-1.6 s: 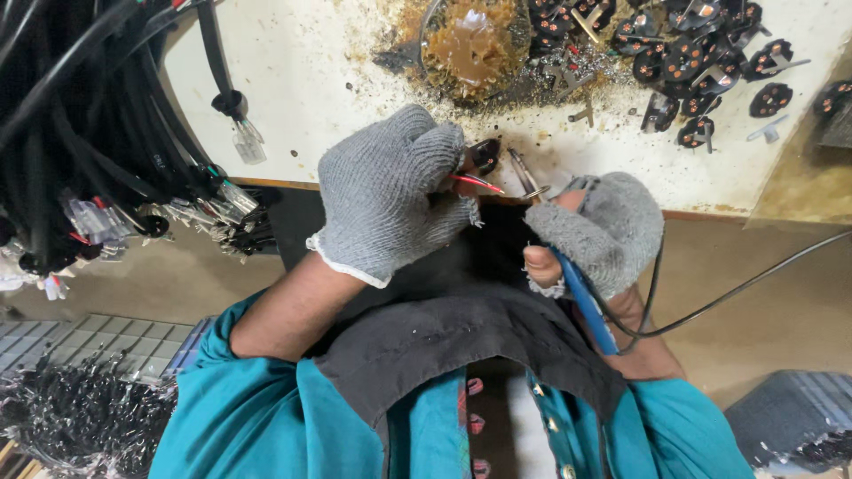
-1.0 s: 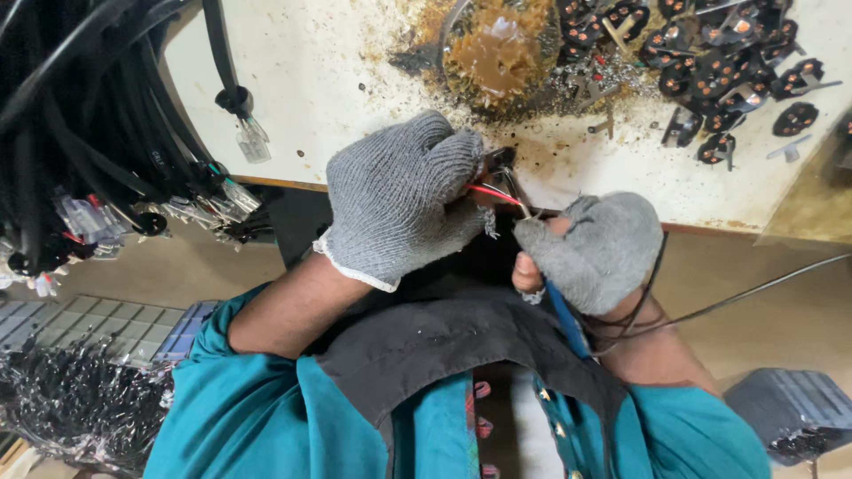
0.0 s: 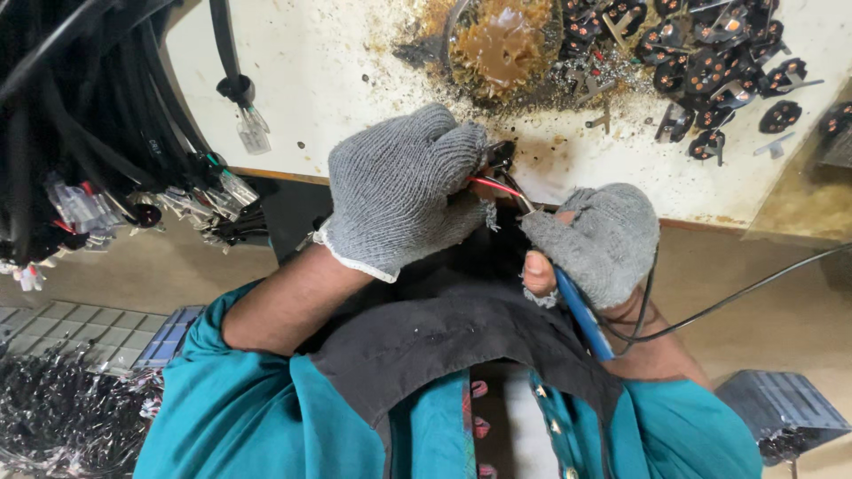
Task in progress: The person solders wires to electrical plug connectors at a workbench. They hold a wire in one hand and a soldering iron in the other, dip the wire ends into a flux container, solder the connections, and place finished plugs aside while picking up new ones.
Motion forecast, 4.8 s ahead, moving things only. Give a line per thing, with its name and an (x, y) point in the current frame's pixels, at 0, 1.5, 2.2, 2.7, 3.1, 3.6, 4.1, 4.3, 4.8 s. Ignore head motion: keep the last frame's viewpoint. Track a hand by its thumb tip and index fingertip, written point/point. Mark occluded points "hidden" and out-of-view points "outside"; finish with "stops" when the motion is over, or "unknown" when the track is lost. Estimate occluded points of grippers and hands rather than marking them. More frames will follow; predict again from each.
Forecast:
blue-handled soldering iron: (559, 269) (590, 197) (611, 208) (613, 202) (604, 215) (604, 201) (603, 201) (601, 199) (601, 211)
black cable with red and green wires: (477, 181) (479, 180) (487, 189) (490, 191) (468, 200) (393, 70) (394, 71) (392, 72) (422, 215)
round black plug insert: (501, 154) (500, 152) (502, 156) (501, 169) (494, 145) outside outside outside (474, 175)
left hand: (486, 194)/(467, 161) (489, 192)/(473, 156) (495, 205)/(488, 172) (471, 208)/(477, 179) (484, 223)/(469, 201) (440, 70)/(409, 76) (442, 69)/(414, 71) (440, 69)/(413, 73) (454, 243)/(433, 221)
right hand: (518, 236)/(531, 232) (520, 196)/(589, 165) (510, 191)/(527, 176) (517, 192)/(527, 182) (508, 209)/(522, 197) (531, 157)/(536, 156) (527, 159)/(534, 164) (527, 156)/(534, 155) (504, 197)/(534, 163)

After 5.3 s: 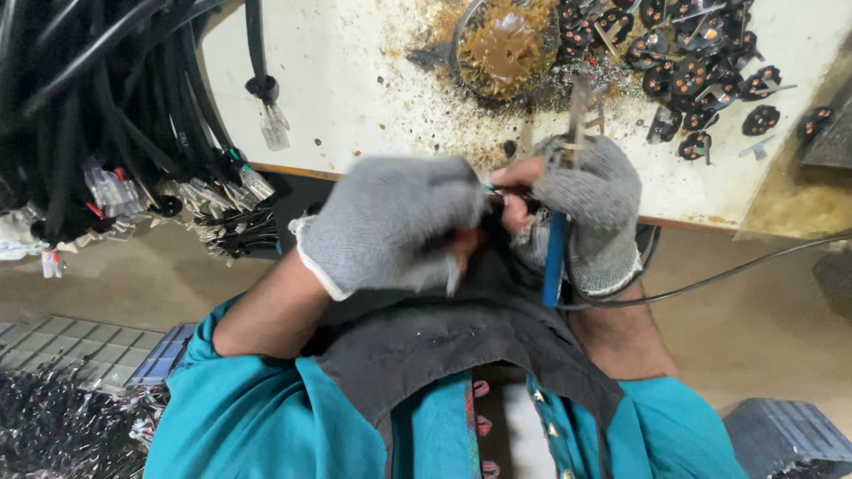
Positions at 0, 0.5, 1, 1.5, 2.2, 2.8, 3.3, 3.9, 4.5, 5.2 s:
blue-handled soldering iron: (563, 197) (548, 197) (549, 196) (552, 261) (528, 269) (526, 265) (542, 274) (539, 273) (719, 218) (692, 222)
black cable with red and green wires: (482, 190) (470, 177) (472, 168) (473, 169) (478, 168) stops
round black plug insert: (494, 202) (483, 174) (483, 162) (487, 165) stops
left hand: (473, 248)/(465, 221) (464, 199)/(455, 171) (466, 198)/(459, 169) (472, 190)/(467, 156) (475, 190)/(471, 159) (476, 187)/(469, 161) (472, 197)/(467, 165) (473, 204)/(468, 164) (475, 194)/(468, 161) (472, 204)/(468, 167)
right hand: (509, 188)/(506, 183) (522, 188)/(498, 170) (509, 184)/(498, 163) (506, 267)/(525, 214) (499, 270)/(512, 278) (507, 245)/(518, 266) (521, 253)/(519, 242) (504, 251)/(525, 270) (620, 186)/(626, 194) (599, 164)/(608, 153)

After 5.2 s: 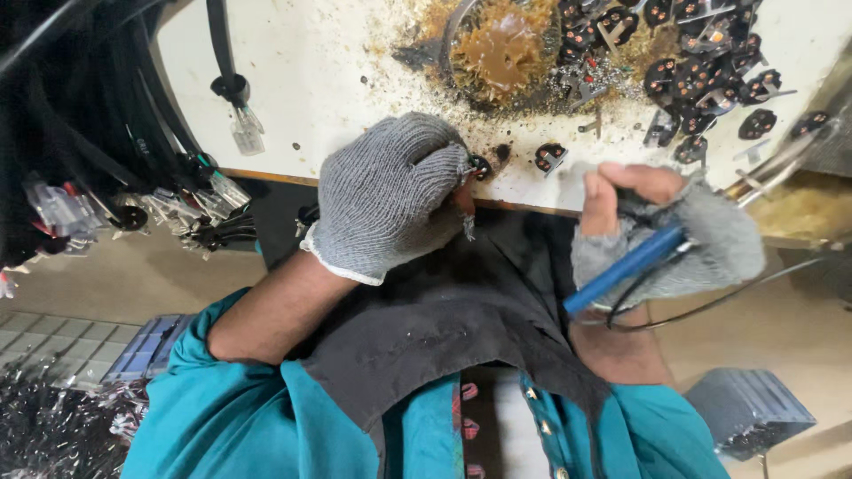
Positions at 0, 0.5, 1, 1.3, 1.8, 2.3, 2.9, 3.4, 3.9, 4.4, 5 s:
blue-handled soldering iron: (686, 229) (554, 218) (591, 180) (542, 216) (559, 223) (625, 205) (558, 200) (555, 196) (636, 245) (600, 231) (607, 235)
black cable with red and green wires: (470, 170) (468, 171) (468, 169) (468, 170) (471, 165) (439, 160) hidden hidden hidden hidden hidden
black cable with red and green wires and clear connector: (220, 43) (220, 43) (220, 43) (220, 43) (220, 43) (220, 43) (229, 30) (296, 32) (457, 231) (477, 223) (473, 227)
round black plug insert: (550, 158) (542, 146) (534, 133) (524, 143) (525, 146) (527, 150) (500, 150) stops
left hand: (461, 205)/(457, 169) (459, 198)/(457, 164) (460, 197)/(461, 162) (460, 196)/(461, 161) (454, 197)/(455, 168) (355, 160)/(330, 142) (257, 63)/(171, 4) (326, 87)/(250, 37) (417, 259)/(418, 230) (476, 242)/(465, 221) (463, 255)/(466, 216)
right hand: (592, 166)/(603, 155) (501, 176)/(510, 173) (531, 147)/(548, 137) (494, 195)/(520, 189) (511, 188)/(515, 158) (516, 169)/(560, 130) (511, 172)/(523, 149) (497, 160)/(512, 157) (520, 238)/(528, 209) (513, 231)/(511, 210) (505, 235)/(520, 223)

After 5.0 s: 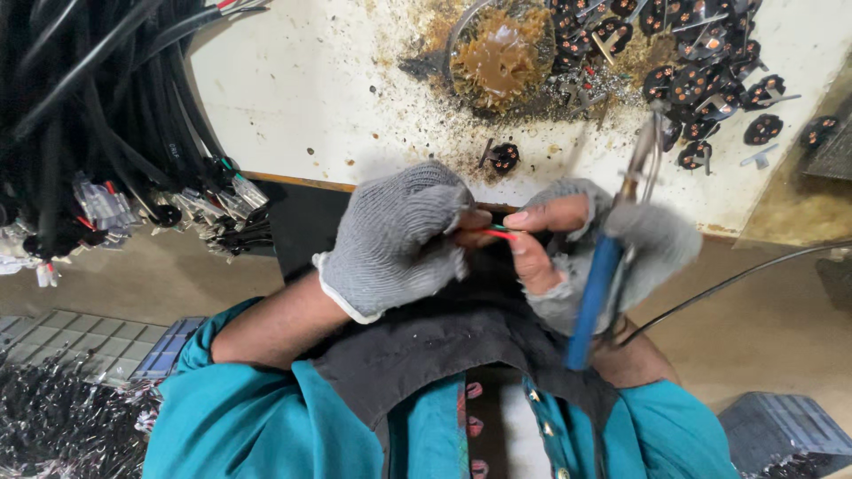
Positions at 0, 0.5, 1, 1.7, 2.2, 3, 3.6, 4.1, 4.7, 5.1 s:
blue-handled soldering iron: (614, 239) (601, 227) (613, 195) (576, 207) (561, 270) (535, 269) (548, 275) (535, 271) (599, 235) (587, 197)
black cable with red and green wires and clear connector: (479, 230) (459, 217) (415, 93) (458, 204) (466, 204) (472, 202) stops
left hand: (470, 258)/(472, 219) (476, 234)/(470, 220) (458, 102)/(435, 106) (479, 200)/(462, 188) (481, 199)/(459, 185) (483, 199)/(469, 174) (481, 199)/(467, 177) (490, 187)/(467, 174) (481, 198)/(466, 179) (483, 195)/(468, 178)
right hand: (512, 239)/(526, 227) (499, 217)/(510, 211) (538, 161)/(551, 163) (483, 209)/(531, 169) (538, 244)/(548, 231) (513, 232)/(523, 266) (515, 265)/(523, 249) (507, 242)/(519, 272) (558, 223)/(565, 231) (521, 187)/(552, 173)

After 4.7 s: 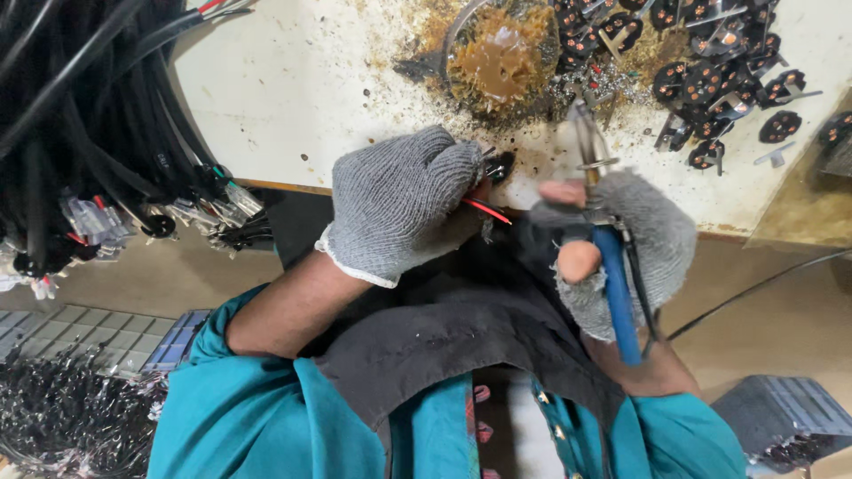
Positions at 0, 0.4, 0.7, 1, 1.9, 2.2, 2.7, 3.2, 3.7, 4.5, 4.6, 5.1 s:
blue-handled soldering iron: (603, 237) (591, 198) (586, 202) (594, 219) (600, 218) (605, 257) (601, 239) (625, 201) (628, 206) (604, 226) (599, 222) (549, 200)
black cable with red and green wires and clear connector: (473, 204) (475, 203) (474, 203) (477, 200) (487, 209) (480, 228) (466, 234) (386, 133) (397, 85) (449, 238) (454, 236) (464, 176)
round black plug insert: (497, 166) (497, 166) (498, 169) (497, 167) (507, 183) (511, 188) (477, 171) (412, 39) (420, 7) (505, 202) (511, 189) (477, 165)
left hand: (482, 199)/(465, 180) (483, 195)/(467, 179) (485, 201)/(469, 176) (485, 206)/(482, 163) (467, 246)/(471, 195) (455, 250)/(490, 222) (463, 261)/(467, 234) (426, 119)/(404, 129) (445, 86)/(412, 91) (477, 266)/(454, 254) (474, 257)/(457, 239) (455, 200)/(447, 175)
right hand: (561, 225)/(568, 232) (522, 188)/(555, 174) (518, 185)/(531, 175) (498, 207)/(502, 186) (504, 211)/(515, 205) (514, 228)/(515, 228) (497, 225)/(507, 221) (542, 178)/(564, 183) (529, 181)/(545, 180) (484, 212)/(514, 176) (505, 211)/(514, 179) (486, 185)/(499, 165)

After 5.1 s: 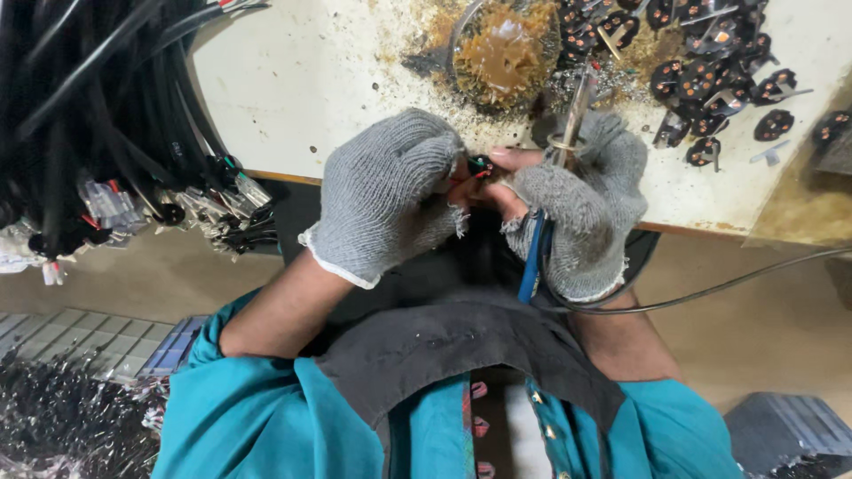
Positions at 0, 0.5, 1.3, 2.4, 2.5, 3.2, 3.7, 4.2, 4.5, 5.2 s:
blue-handled soldering iron: (551, 197) (549, 201) (538, 270) (551, 269) (541, 269) (533, 269) (681, 265) (742, 217) (746, 215) (554, 214)
left hand: (459, 197)/(452, 171) (459, 202)/(454, 174) (471, 188)/(468, 156) (472, 195)/(472, 156) (475, 184)/(472, 154) (474, 182)/(468, 154) (468, 186)/(462, 161) (471, 180)/(462, 158) stops
right hand: (490, 184)/(502, 162) (488, 170)/(498, 153) (513, 246)/(529, 269) (526, 256)/(524, 237) (518, 257)/(519, 252) (511, 263)/(514, 264) (655, 253)/(674, 187) (678, 170)/(761, 173) (680, 142)/(791, 153) (511, 175)/(508, 164)

